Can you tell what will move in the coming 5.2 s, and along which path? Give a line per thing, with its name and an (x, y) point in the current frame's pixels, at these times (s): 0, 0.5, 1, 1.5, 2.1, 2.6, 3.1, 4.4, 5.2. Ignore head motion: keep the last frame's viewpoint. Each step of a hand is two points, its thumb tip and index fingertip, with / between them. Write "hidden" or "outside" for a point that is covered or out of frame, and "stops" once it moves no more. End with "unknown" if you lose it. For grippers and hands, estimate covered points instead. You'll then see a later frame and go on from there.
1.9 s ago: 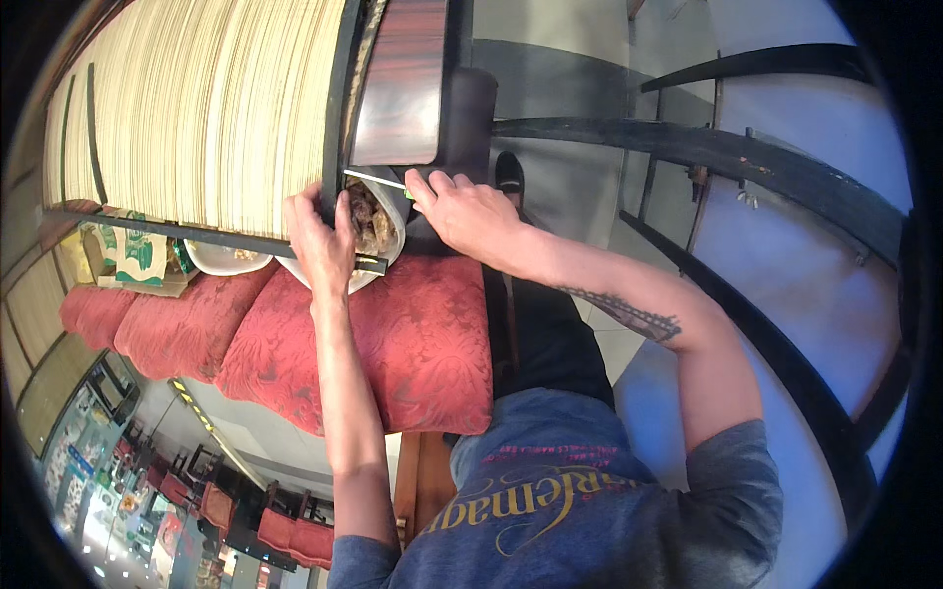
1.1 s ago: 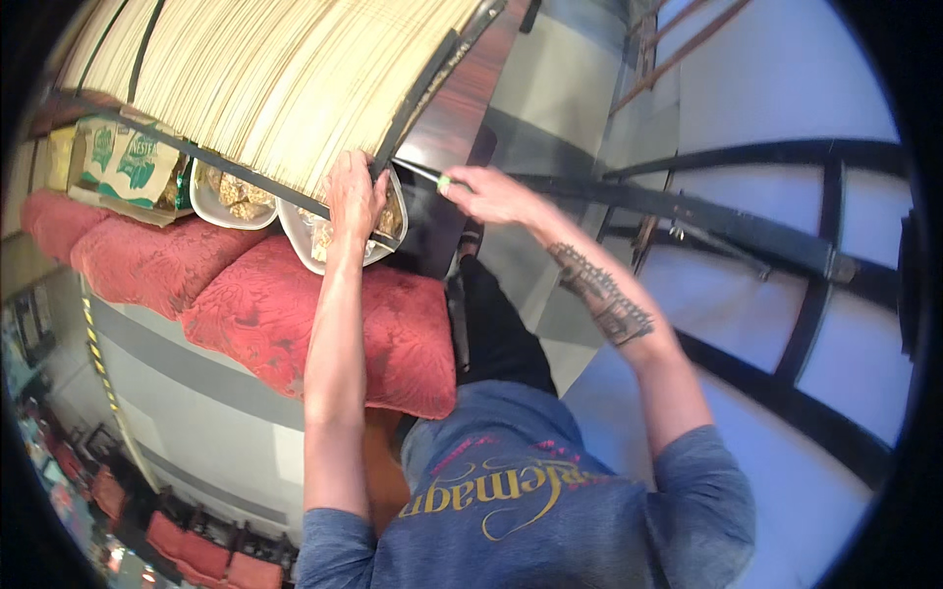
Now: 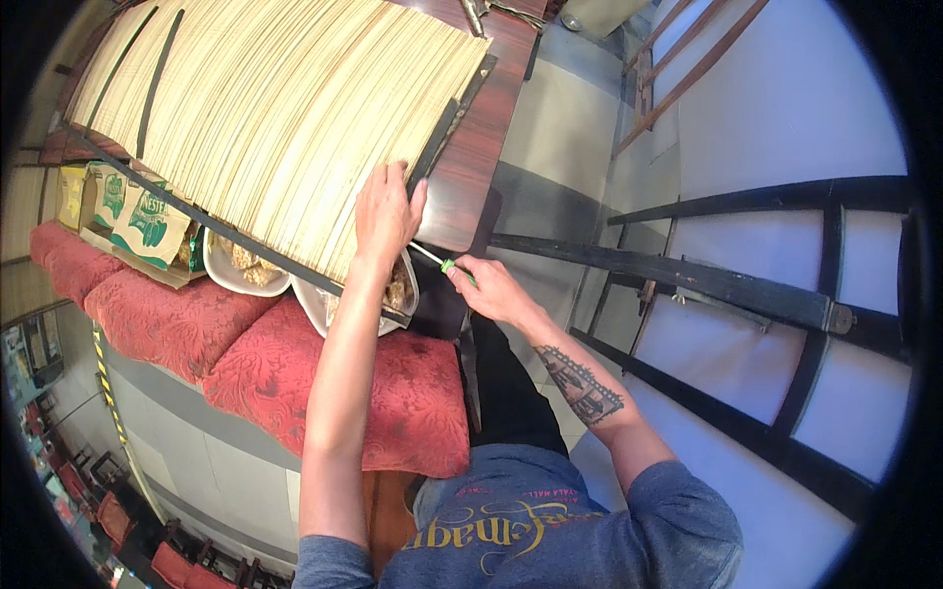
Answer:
green and black screwdriver: (448, 267) (451, 289) (403, 269) (415, 276) (410, 280) (406, 283) (400, 282) (422, 274) (415, 291)
bamboo slat panel with black frame: (280, 125) (308, 122) (308, 122) (308, 122) (308, 122) (308, 122) (308, 122) (321, 126) (319, 120)
worn black wooden strip: (451, 133) (445, 134) (438, 152) (437, 153) (435, 160) (435, 158) (435, 161) (428, 168) (426, 168)
left hand: (422, 184)/(403, 171) (491, 153)/(468, 116) (493, 153)/(469, 116) (502, 154)/(476, 116) (504, 154)/(481, 119) (506, 151)/(484, 116) (503, 155)/(488, 119) (412, 196)/(374, 187) (415, 189)/(378, 187)
right hand: (451, 270)/(456, 271) (440, 286)/(443, 280) (436, 292)/(438, 285) (455, 306)/(457, 300) (429, 289)/(426, 277) (446, 328)/(448, 314) (424, 314)/(424, 295) (427, 280)/(429, 279) (417, 282)/(402, 311)

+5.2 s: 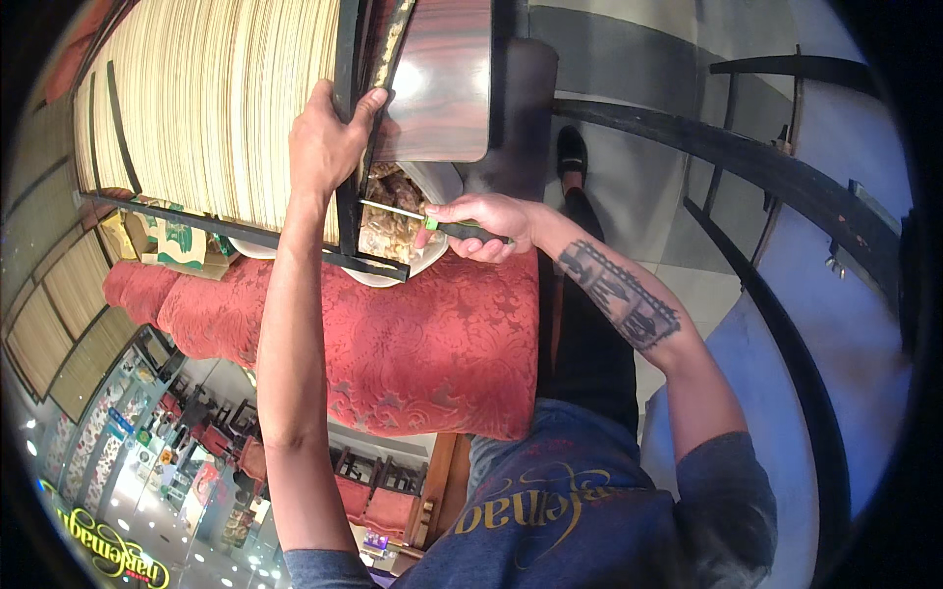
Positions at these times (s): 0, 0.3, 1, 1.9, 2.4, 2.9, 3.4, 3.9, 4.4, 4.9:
green and black screwdriver: (432, 222) (428, 211) (424, 211) (426, 224) (416, 219) (411, 222) (446, 212) (416, 224) (408, 221) (435, 194)
bamboo slat panel with black frame: (206, 96) (200, 107) (163, 97) (183, 121) (190, 102) (175, 107) (172, 155) (175, 164) (182, 133) (179, 163)
worn black wooden strip: (389, 59) (381, 62) (398, 7) (384, 42) (382, 53) (384, 30) (369, 75) (377, 83) (379, 63) (372, 97)
left hand: (385, 92)/(345, 107) (383, 92)/(334, 98) (396, 91)/(354, 94) (386, 101)/(349, 112) (374, 153)/(343, 163) (376, 148)/(351, 153) (380, 142)/(347, 131) (376, 139)/(346, 142) (373, 142)/(345, 146) (380, 139)/(349, 134)
right hand: (429, 212)/(421, 251) (429, 223)/(441, 204) (436, 236)/(429, 197) (425, 234)/(427, 226) (422, 223)/(428, 235) (428, 236)/(435, 227) (436, 273)/(415, 223) (419, 232)/(441, 246) (420, 242)/(447, 251) (426, 266)/(417, 229)

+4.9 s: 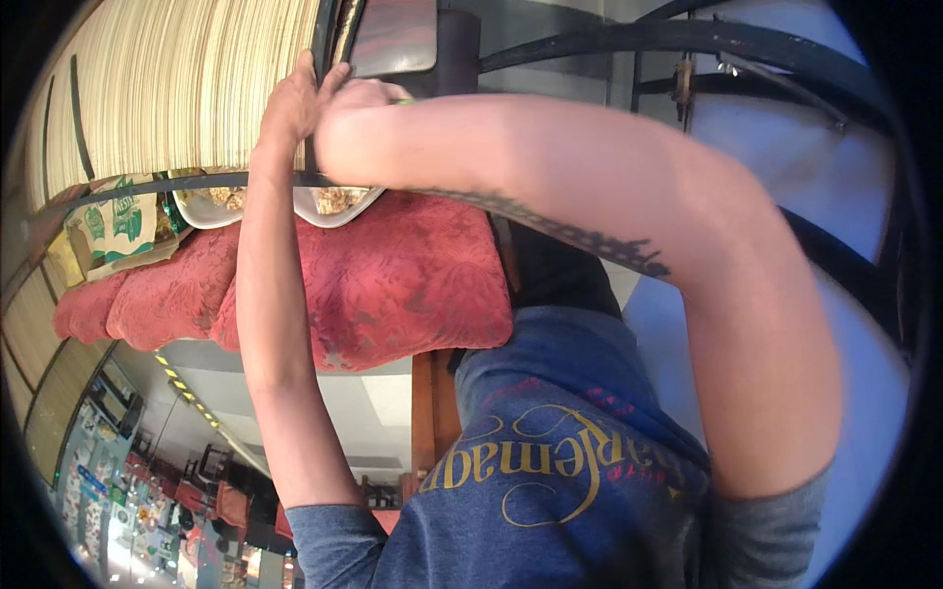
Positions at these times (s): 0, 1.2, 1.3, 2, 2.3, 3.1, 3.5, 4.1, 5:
green and black screwdriver: (399, 102) (391, 151) (388, 151) (381, 143) (386, 146) (369, 134) (373, 131) (379, 127) outside
bamboo slat panel with black frame: (162, 88) (166, 51) (166, 51) (202, 85) (213, 75) (252, 72) (247, 61) (208, 80) (131, 59)
worn black wooden strip: (346, 29) (359, 6) (359, 6) (359, 6) (359, 6) (359, 6) (348, 18) (334, 228) outside
left hand: (347, 68)/(314, 75) (278, 132)/(260, 131) (255, 158)/(238, 154) (319, 150)/(332, 155) (356, 133)/(347, 142) (342, 125)/(344, 142) (351, 94)/(350, 107) (339, 166)/(305, 176) (349, 192)/(337, 187)
right hand: (393, 164)/(381, 140) (389, 154)/(408, 175) (389, 152)/(406, 172) (379, 146)/(412, 161) (381, 146)/(412, 162) (366, 140)/(399, 131) (430, 147)/(438, 134) (373, 133)/(350, 116) outside

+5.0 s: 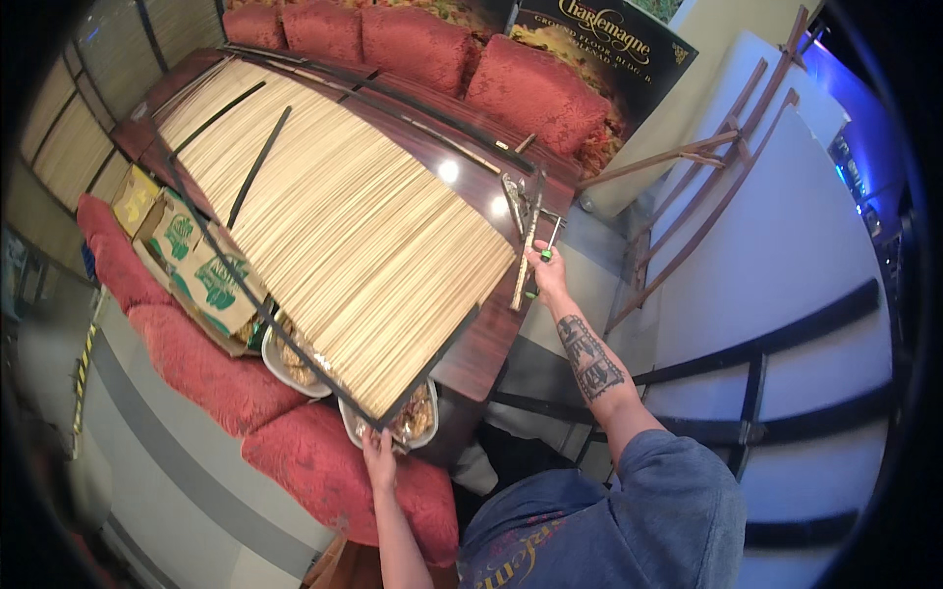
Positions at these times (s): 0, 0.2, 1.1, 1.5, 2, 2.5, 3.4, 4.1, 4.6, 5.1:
green and black screwdriver: (547, 255) (548, 234) (532, 222) (561, 386) (500, 383) hidden hidden hidden hidden hidden
bamboo slat panel with black frame: (332, 221) (348, 235) stops
worn black wooden strip: (528, 247) (539, 208) (494, 191) stops
black wooden easel: (737, 427) (737, 427) (737, 427) (737, 427) (737, 427) (690, 458) (717, 480) (724, 475) (731, 500) (742, 509)
left hand: (384, 433)/(373, 424) (364, 473)/(351, 460) (301, 485)/(281, 481) (297, 476)/(264, 485) (313, 440)/(284, 426) (649, 416)/(662, 409) (688, 468)/(695, 454) (689, 478)/(692, 464) (682, 516)/(688, 499) (697, 524)/(710, 503)
right hand: (526, 252)/(534, 245) (530, 230)/(538, 225) (511, 225)/(515, 224) (550, 402)/(568, 397) (507, 392)/(509, 391) (569, 469)/(569, 469) unknown

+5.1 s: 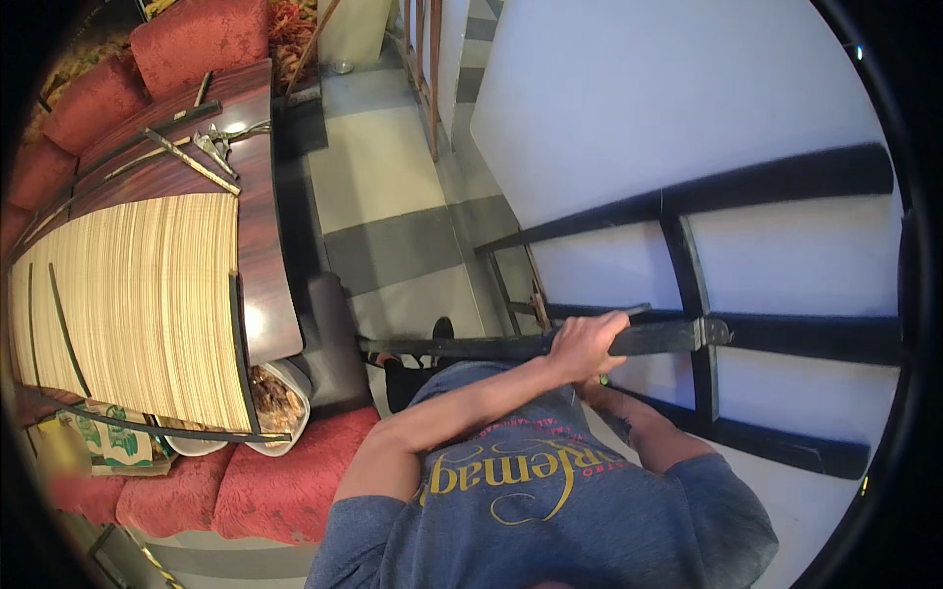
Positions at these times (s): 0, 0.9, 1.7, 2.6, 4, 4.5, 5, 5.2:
green and black screwdriver: hidden hidden (624, 301) (415, 247) (202, 122) stops
bamboo slat panel with black frame: (133, 317) (133, 317) (133, 317) (133, 317) (154, 319) (136, 321) (138, 316) (145, 309)
black wooden easel: (666, 337) (689, 306) (659, 237) (661, 225) hidden hidden hidden hidden
left hand: (620, 357)/(622, 328) (665, 311)/(664, 295) (629, 261)/(633, 235) (232, 451)/(226, 445) (288, 452)/(275, 464) (266, 430)/(262, 431) (254, 430)/(257, 426) (249, 427)/(251, 421)

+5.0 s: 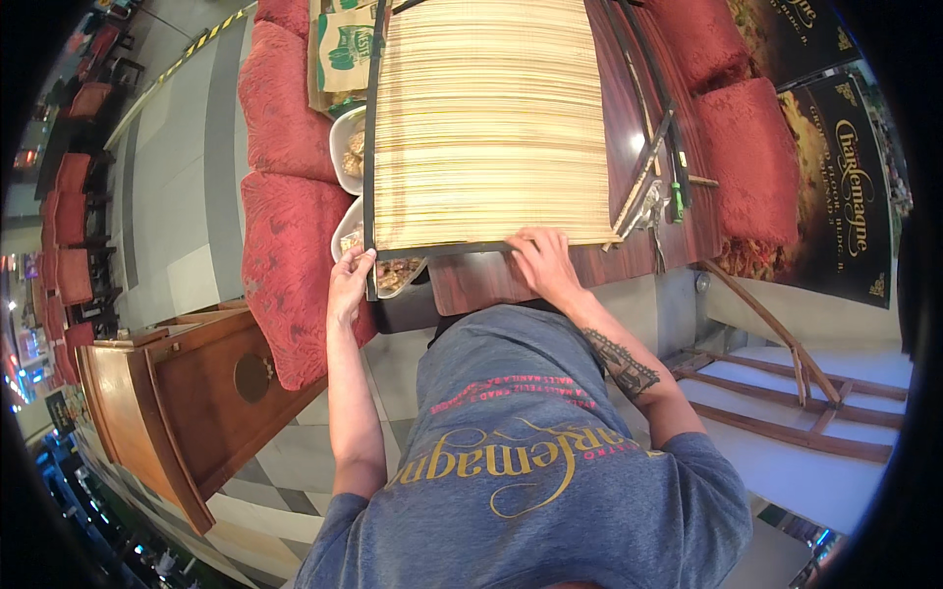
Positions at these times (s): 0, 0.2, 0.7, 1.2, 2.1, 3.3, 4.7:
bamboo slat panel with black frame: (491, 103) (496, 108) (493, 121) (502, 112) (516, 90) (492, 98) outside
left hand: (370, 252)/(372, 249) (375, 254)/(380, 253) (368, 252)/(361, 255) (454, 262)/(458, 245) (503, 239)/(498, 194) (493, 259)/(499, 240) outside
right hand: (518, 260)/(515, 248) (513, 296)/(506, 287) (511, 259)/(498, 258) (522, 260)/(506, 257) (507, 223)/(499, 219) (555, 231)/(530, 234) (751, 40)/(742, 29)

